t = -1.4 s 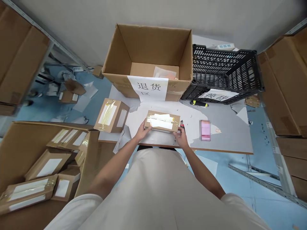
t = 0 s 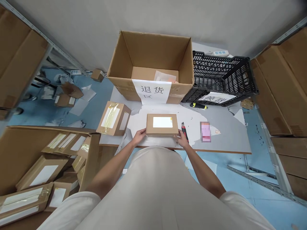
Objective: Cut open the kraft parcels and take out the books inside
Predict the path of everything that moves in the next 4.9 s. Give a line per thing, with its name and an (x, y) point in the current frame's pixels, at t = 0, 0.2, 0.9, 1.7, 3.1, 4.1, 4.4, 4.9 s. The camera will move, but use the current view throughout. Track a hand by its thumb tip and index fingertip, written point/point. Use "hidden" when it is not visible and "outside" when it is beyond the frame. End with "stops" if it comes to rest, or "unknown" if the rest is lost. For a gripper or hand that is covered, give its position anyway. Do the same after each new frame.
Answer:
red and black utility knife: (184, 131) (184, 131) (184, 131) (184, 131) (174, 116) (178, 125) (191, 128) (191, 132)
left hand: (148, 134)/(150, 128) (150, 131)/(149, 125) (152, 136)/(148, 123) (146, 136)/(148, 130) (154, 132)/(159, 129) (153, 133)/(159, 130) (153, 132)/(159, 129) (163, 134)/(163, 118)
right hand: (174, 135)/(175, 129) (178, 131)/(178, 129) (177, 134)/(176, 127) (177, 135)/(176, 129) (173, 125)/(169, 115) (188, 128)/(176, 125) (205, 133)/(192, 128) (191, 134)/(191, 129)

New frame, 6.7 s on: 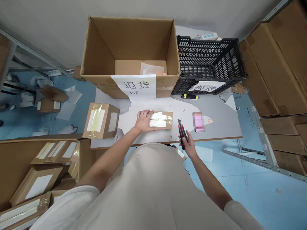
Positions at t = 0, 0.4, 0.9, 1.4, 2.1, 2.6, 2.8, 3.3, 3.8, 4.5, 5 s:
red and black utility knife: (182, 134) (174, 114) (167, 111) (171, 134) (177, 121) (176, 123) (178, 123) (178, 131) (188, 131) (172, 119) (173, 125)
left hand: (156, 126)/(153, 111) (142, 121)/(142, 121) (150, 134)/(148, 134) (152, 109)/(151, 103) (150, 123)/(149, 111) (154, 127)/(149, 110) (154, 128)/(149, 110) (154, 127)/(149, 110) (146, 129)/(134, 112) (139, 123)/(141, 127) (139, 133)/(139, 129)
right hand: (183, 136)/(183, 131) (174, 115)/(174, 114) (167, 112)/(167, 111) (172, 133)/(171, 134) (177, 123)/(178, 117) (178, 125)/(177, 118) (179, 126)/(177, 119) (181, 135)/(178, 127) (189, 131)/(188, 130) (173, 120)/(173, 120) (173, 126)/(174, 126)

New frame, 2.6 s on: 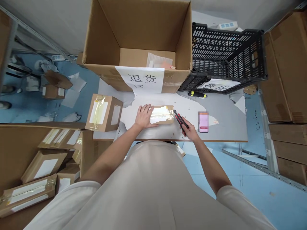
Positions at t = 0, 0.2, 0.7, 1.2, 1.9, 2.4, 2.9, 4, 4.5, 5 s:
taped kraft parcel with white labels: (158, 115) (158, 114) (158, 114) (156, 117) (157, 121) (157, 122) (157, 119) (158, 120) stops
red and black utility knife: (181, 122) (183, 122) (182, 131) (193, 132) (177, 118) (177, 124) (178, 118) (153, 120) (183, 123) (187, 127)
left hand: (158, 125)/(154, 107) (158, 125)/(154, 106) (158, 125)/(154, 106) (149, 126)/(138, 107) (143, 119)/(144, 123) (142, 129)/(142, 125) (145, 125)/(143, 119) (149, 130)/(154, 127) (148, 130)/(154, 127) (154, 131)/(155, 124)
right hand: (183, 125)/(183, 117) (184, 126)/(183, 118) (184, 135)/(182, 127) (193, 132)/(192, 131) (177, 120)/(177, 119) (178, 125)/(178, 125) (179, 123)/(179, 120) (160, 123)/(149, 120) (190, 126)/(177, 122) (191, 130)/(190, 122)

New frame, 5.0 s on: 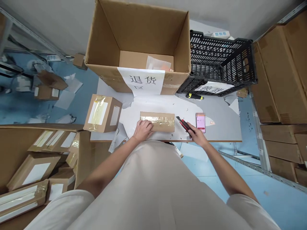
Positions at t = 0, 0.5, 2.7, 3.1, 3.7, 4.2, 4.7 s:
taped kraft parcel with white labels: (157, 122) (159, 122) (158, 115) (158, 115) (156, 116) stops
red and black utility knife: (186, 127) (185, 127) (169, 115) (168, 130) (177, 113) (178, 122) (179, 122)
left hand: (153, 131)/(154, 124) (157, 132)/(155, 113) (150, 127)/(148, 125) (155, 105)/(154, 97) (149, 122)/(142, 111) (155, 126)/(150, 110) (155, 127)/(150, 110)
right hand: (190, 129)/(188, 122) (185, 130)/(186, 123) (171, 117)/(172, 113) (171, 131)/(170, 131) (179, 116)/(178, 112) (180, 124)/(180, 117) (181, 125)/(181, 117)

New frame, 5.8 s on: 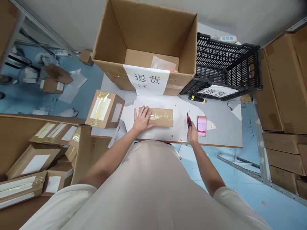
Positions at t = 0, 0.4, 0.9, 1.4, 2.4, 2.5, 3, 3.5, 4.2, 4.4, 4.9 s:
taped kraft parcel with white labels: (157, 118) (155, 118) (154, 115) (153, 116) (153, 117) (154, 117) (149, 119) (146, 116) (133, 118) stops
red and black utility knife: (189, 123) (181, 126) (178, 135) stops
green and white checkered book: hidden hidden hidden hidden (157, 115) (157, 115) (153, 114) (154, 112) (143, 112) (141, 121) (155, 114)
white foam wrapping sheet: hidden hidden (151, 116) (151, 116) (151, 116) (151, 116) (145, 116) (144, 113) (128, 115) (125, 126) (107, 116)
left hand: (155, 124)/(152, 112) (151, 128)/(156, 123) (150, 130)/(156, 123) (143, 125)/(142, 109) (151, 124)/(147, 121) (148, 125)/(144, 120) (146, 129)/(139, 113) (147, 125)/(139, 109) (141, 118)/(141, 110) (130, 119)/(132, 110) (95, 111)/(94, 106)
right hand: (189, 127)/(191, 121) (176, 118)/(179, 109) (167, 103)/(167, 99) (165, 123)/(163, 117) (167, 122)/(168, 120) (172, 122)/(172, 121) (160, 118)/(158, 109) (162, 116)/(161, 111) (146, 141)/(141, 127) (158, 129)/(159, 116) (165, 125)/(167, 113)

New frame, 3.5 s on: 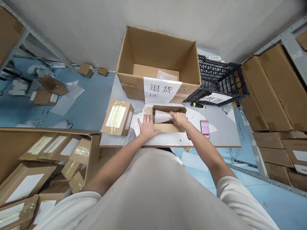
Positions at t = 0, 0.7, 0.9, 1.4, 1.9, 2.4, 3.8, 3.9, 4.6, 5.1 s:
taped kraft parcel with white labels: (166, 119) (183, 114) stops
green and white checkered book: (166, 117) (169, 115) (168, 122) (178, 116) (183, 115) (181, 133) (186, 129) (181, 133) (176, 121) (175, 120)
white foam wrapping sheet: (164, 117) (171, 115) (170, 123) (137, 120) (150, 130) (146, 131) stops
left hand: (161, 129)/(152, 115) (168, 120)/(163, 114) (160, 121)/(155, 114) (125, 116)/(121, 112) (149, 136)/(145, 126) (168, 128)/(169, 118) (171, 131)/(177, 132) (173, 132)/(179, 134) (161, 130)/(159, 124) (165, 130)/(173, 130)
right hand: (173, 120)/(171, 116) (171, 141)/(166, 129) (183, 129)/(181, 118) (188, 125)/(185, 116) (190, 123)/(189, 115) (190, 127)/(176, 117) (194, 113)/(186, 99) (192, 115)/(184, 104) (197, 99)/(186, 100) (190, 106)/(184, 102)

